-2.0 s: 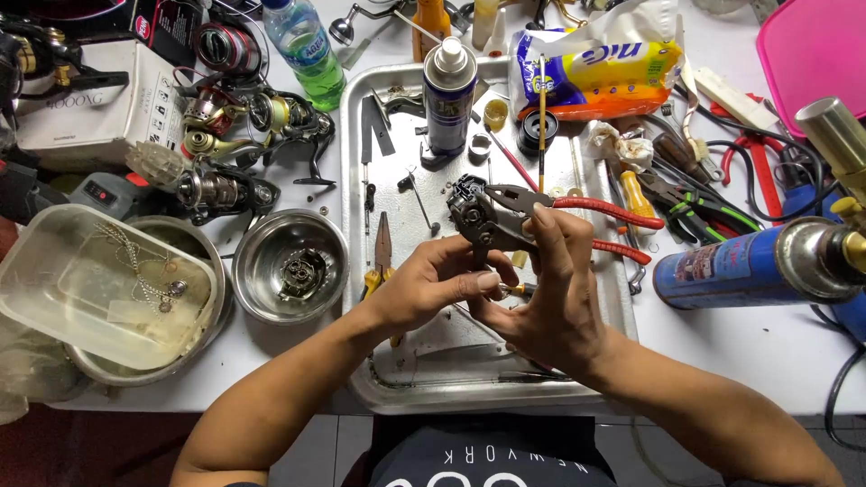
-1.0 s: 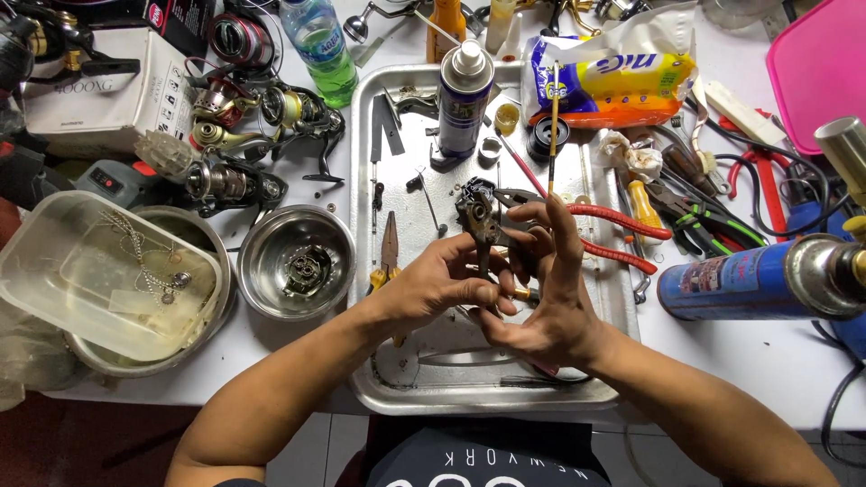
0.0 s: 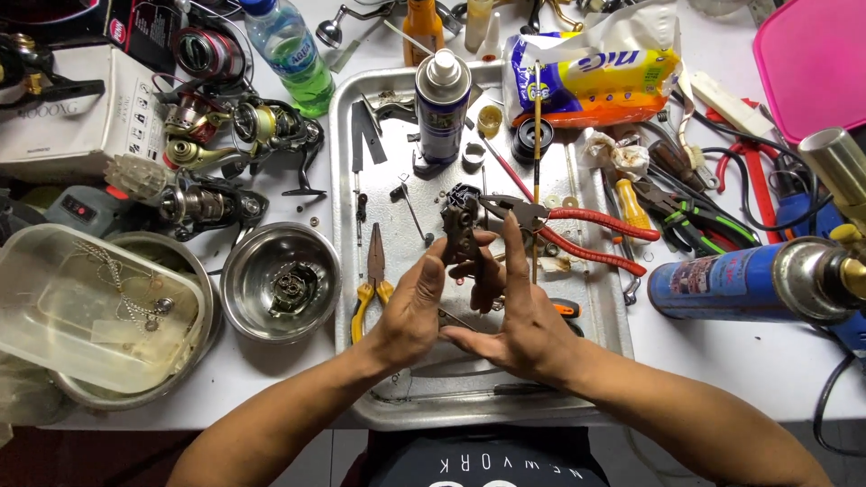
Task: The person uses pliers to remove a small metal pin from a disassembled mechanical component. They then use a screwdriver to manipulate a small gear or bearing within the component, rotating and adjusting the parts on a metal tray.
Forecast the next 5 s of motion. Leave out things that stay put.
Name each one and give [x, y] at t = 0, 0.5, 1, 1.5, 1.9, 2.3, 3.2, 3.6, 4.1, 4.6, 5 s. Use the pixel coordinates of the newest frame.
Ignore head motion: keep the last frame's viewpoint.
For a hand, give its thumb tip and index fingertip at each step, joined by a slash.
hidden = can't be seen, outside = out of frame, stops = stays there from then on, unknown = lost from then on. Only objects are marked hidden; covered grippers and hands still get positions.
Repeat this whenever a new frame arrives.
dark slip-joint pliers: [460, 237] [391, 206] [388, 212] [407, 230] [422, 251] [410, 230] [396, 236] [426, 258] [433, 261] [438, 263] [448, 267]
small metal bearing: [461, 210] [386, 176] [387, 180] [409, 198] [428, 222] [410, 200] [396, 204] [431, 230] [440, 233] [446, 237] [458, 243]
pink-handled screwdriver: [513, 361] [513, 361] [513, 361] [513, 361] [513, 361] [513, 361] [572, 288] [555, 279] [560, 296] [553, 312] [535, 314]
left hand: [426, 257]/[489, 236] [391, 232]/[433, 204] [399, 244]/[431, 215] [404, 260]/[447, 239] [412, 297]/[460, 264] [413, 278]/[453, 243] [394, 272]/[435, 251] [413, 282]/[460, 278] [423, 281]/[466, 276] [425, 283]/[470, 282] [445, 309]/[476, 289]
right hand: [442, 331]/[512, 216] [555, 205]/[566, 175] [521, 227]/[517, 210] [494, 227]/[492, 224] [493, 232]/[492, 235] [525, 297]/[533, 284] [566, 306]/[567, 286] [561, 288]/[552, 275] [554, 303]/[532, 284] [553, 324]/[525, 298] [531, 322]/[523, 302]

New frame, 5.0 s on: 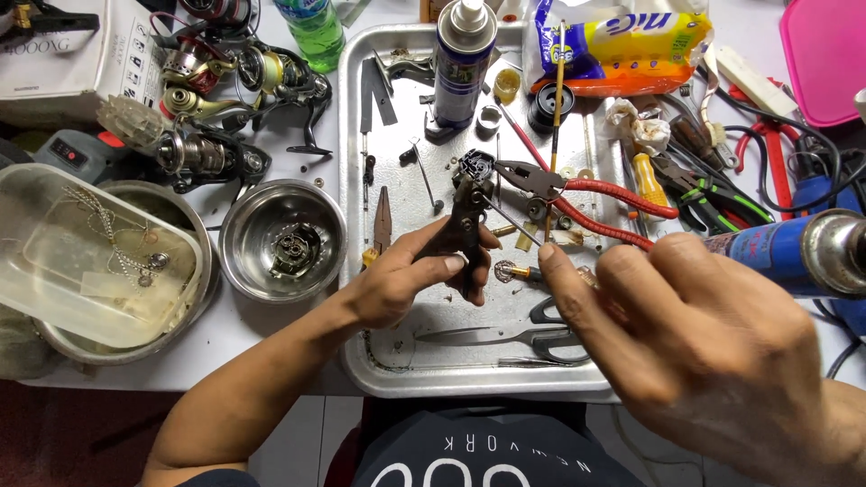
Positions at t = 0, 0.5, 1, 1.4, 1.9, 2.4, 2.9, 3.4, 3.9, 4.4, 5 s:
dark slip-joint pliers: [465, 223] [465, 224] [444, 207] [424, 188] [430, 193] [431, 195] [437, 202] [431, 199] [411, 180] [363, 152] [276, 128]
small metal bearing: [478, 198] [480, 199] [452, 173] [431, 156] [438, 162] [437, 165] [447, 175] [440, 173] [412, 144] [353, 122] [247, 91]
pink-handled screwdriver: [568, 264] [561, 252] [600, 271] [529, 283] [520, 301] stops
crumpled stained tissue: [639, 129] [639, 129] [639, 129] [639, 129] [639, 129] [639, 129] [614, 124] [632, 115] [637, 119] stops
left hand: [462, 266]/[493, 249] [450, 274]/[491, 249] [442, 251]/[469, 218] [420, 249]/[460, 199] [428, 250]/[465, 202] [434, 247]/[466, 204] [438, 252]/[472, 208] [436, 252]/[468, 208] [419, 243]/[450, 196] [392, 225]/[412, 168] [331, 196]/[336, 125]
right hand: [567, 269]/[556, 250] [577, 264]/[551, 240] [602, 286]/[592, 259] [530, 295]/[522, 276] [510, 307]/[514, 291] [570, 214]/[583, 201] [615, 147]/[626, 132] [657, 129]/[662, 133] [581, 131]/[599, 102] [549, 186]/[570, 179] [468, 185]/[481, 177]

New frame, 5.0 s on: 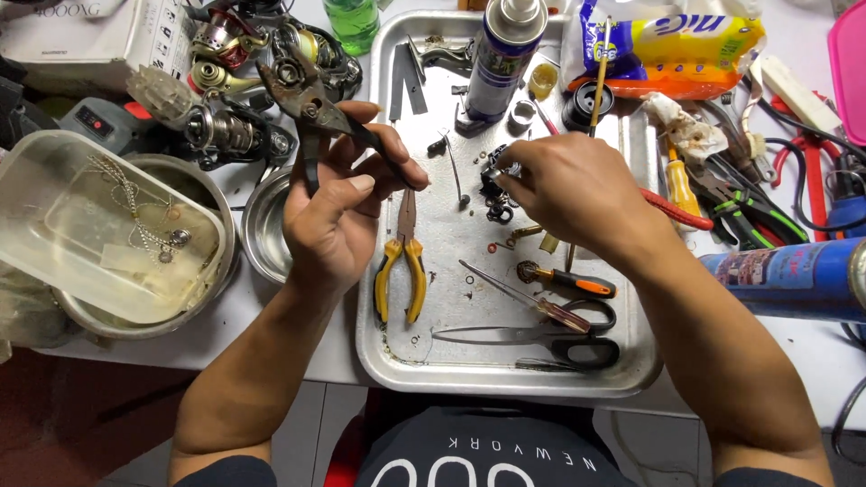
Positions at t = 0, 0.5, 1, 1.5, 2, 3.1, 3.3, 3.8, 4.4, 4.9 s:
dark slip-joint pliers: [314, 114] [348, 126] [387, 139] [411, 152] [446, 176] [489, 224] stops
small metal bearing: [288, 73] [333, 84] [383, 100] [410, 114] [448, 145] [502, 197] [498, 193] [496, 193] [491, 188] [495, 195]
thin metal tweezers: [548, 365] [548, 365] [548, 365] [548, 365] [554, 343] [549, 209] [593, 198] [537, 208] [561, 224] [536, 206]
left hand: [365, 187]/[375, 114] [385, 198]/[404, 135] [413, 210]/[435, 160] [431, 219]/[455, 172] [451, 252]/[484, 200] [475, 292]/[516, 249] [473, 292]/[516, 251] [462, 291]/[515, 251] [454, 288]/[509, 242] [454, 293]/[514, 248]
right hand: [497, 184]/[510, 176] [530, 265]/[521, 246] [528, 307]/[532, 296] [545, 342]/[547, 334] [533, 349]/[527, 344] [551, 222]/[545, 210] [586, 212]/[586, 185] [591, 240]/[564, 212] [565, 227]/[576, 204] [555, 210]/[541, 172]

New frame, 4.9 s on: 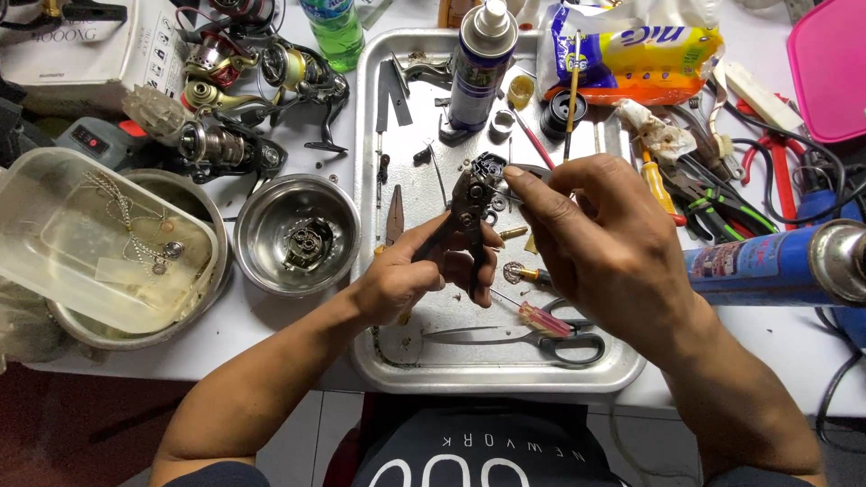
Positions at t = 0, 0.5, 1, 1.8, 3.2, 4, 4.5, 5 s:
thin metal tweezers: [511, 199] [509, 204] [510, 202] [497, 189] hidden [521, 202] [517, 207] [509, 203]
left hand: [441, 288]/[497, 243] [448, 279]/[499, 237] [452, 272]/[495, 234] [446, 270]/[493, 221] [438, 283]/[496, 233] [429, 292]/[500, 253] [421, 292]/[498, 250] [431, 295]/[504, 255]
right hand: [530, 203]/[514, 167] [523, 210]/[512, 179] [527, 206]/[514, 182] [513, 224]/[505, 184] [513, 215]/[496, 198] [538, 209]/[525, 186] [529, 208]/[517, 184] [522, 207]/[516, 186]

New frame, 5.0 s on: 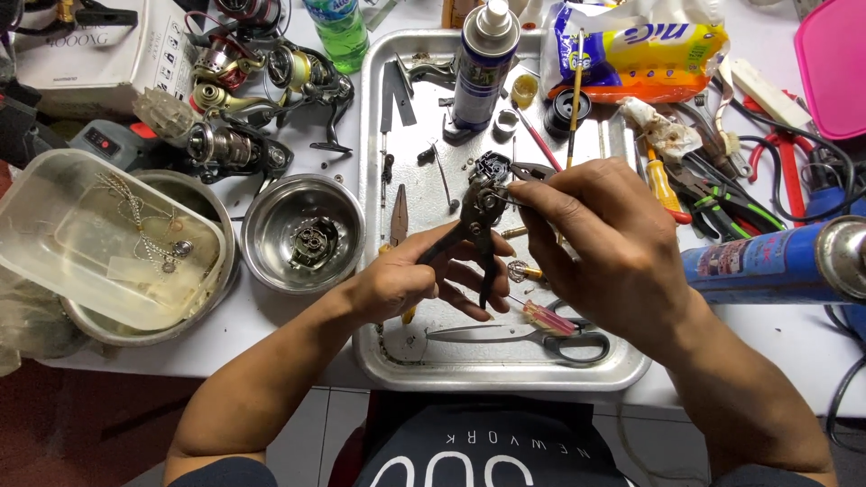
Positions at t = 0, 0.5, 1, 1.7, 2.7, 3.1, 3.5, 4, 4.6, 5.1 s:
dark slip-joint pliers: [474, 227] [477, 227] [480, 233] [479, 237] [477, 235] [478, 236] [481, 235] [477, 233] [457, 222] [479, 243]
small metal bearing: [487, 200] [493, 203] [495, 209] [498, 211] [494, 211] [496, 212] [497, 210] [493, 208] [480, 210] [512, 238]
thin metal tweezers: [511, 200] hidden hidden hidden [513, 212] [510, 209] [509, 211] [508, 214] [506, 217] [567, 248]
left hand: [435, 292]/[508, 252] [436, 291]/[507, 244] [436, 293]/[508, 257] [439, 293]/[506, 262] [446, 291]/[502, 267] [453, 288]/[503, 267] [448, 292]/[506, 261] [455, 283]/[499, 258] [441, 277]/[463, 219] [425, 261]/[465, 202]
right hand: [524, 204]/[518, 183] [520, 220]/[513, 193] [527, 215]/[514, 194] [532, 221]/[519, 195] [537, 234]/[525, 206] [535, 233]/[522, 203] [528, 240]/[511, 199] [525, 242]/[503, 201] [530, 242]/[522, 220] [578, 255]/[570, 226]

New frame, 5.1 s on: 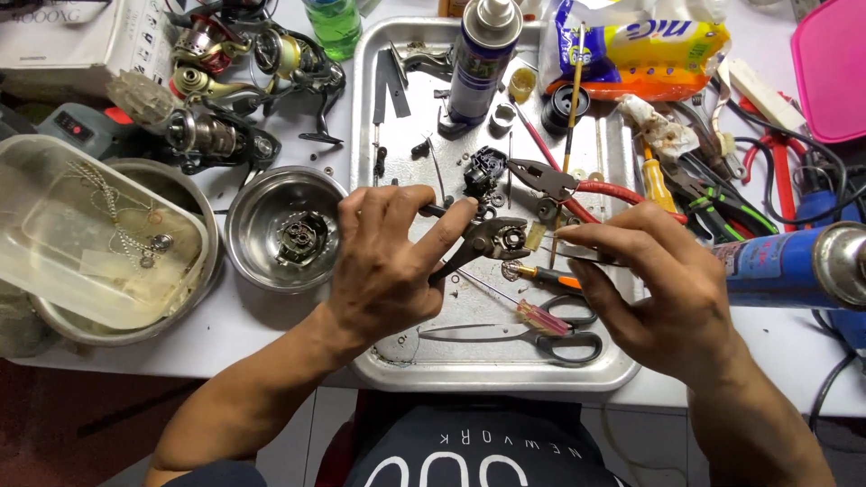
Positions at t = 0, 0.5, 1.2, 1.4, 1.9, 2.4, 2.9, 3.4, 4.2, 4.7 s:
dark slip-joint pliers: [476, 243] [479, 245] [485, 278] [483, 275] [482, 272] [480, 273] [484, 276] [484, 277] [494, 295] [490, 269]
small metal bearing: [510, 239] [512, 244] [516, 283] [515, 278] [516, 273] [514, 275] [520, 280] [518, 281] [530, 306] [522, 269]
thin metal tweezers: [568, 252] [541, 248] [541, 264] [541, 269] [542, 280] [545, 287] [545, 284] [534, 284] [532, 289] [558, 278]
left hand: [420, 261]/[463, 201] [422, 268]/[474, 209] [422, 294]/[481, 250] [423, 296]/[484, 249] [425, 299]/[489, 247] [425, 295]/[489, 249] [427, 275]/[481, 231] [432, 272]/[481, 234] [434, 310]/[497, 260] [428, 244]/[482, 223]
right hand: [579, 260]/[573, 229] [557, 256]/[543, 233] [546, 303]/[554, 290] [564, 297]/[546, 273] [562, 287]/[558, 271] [553, 293]/[543, 269] [580, 294]/[557, 268] [577, 295]/[549, 275] [563, 304]/[543, 279] [560, 293]/[563, 263]

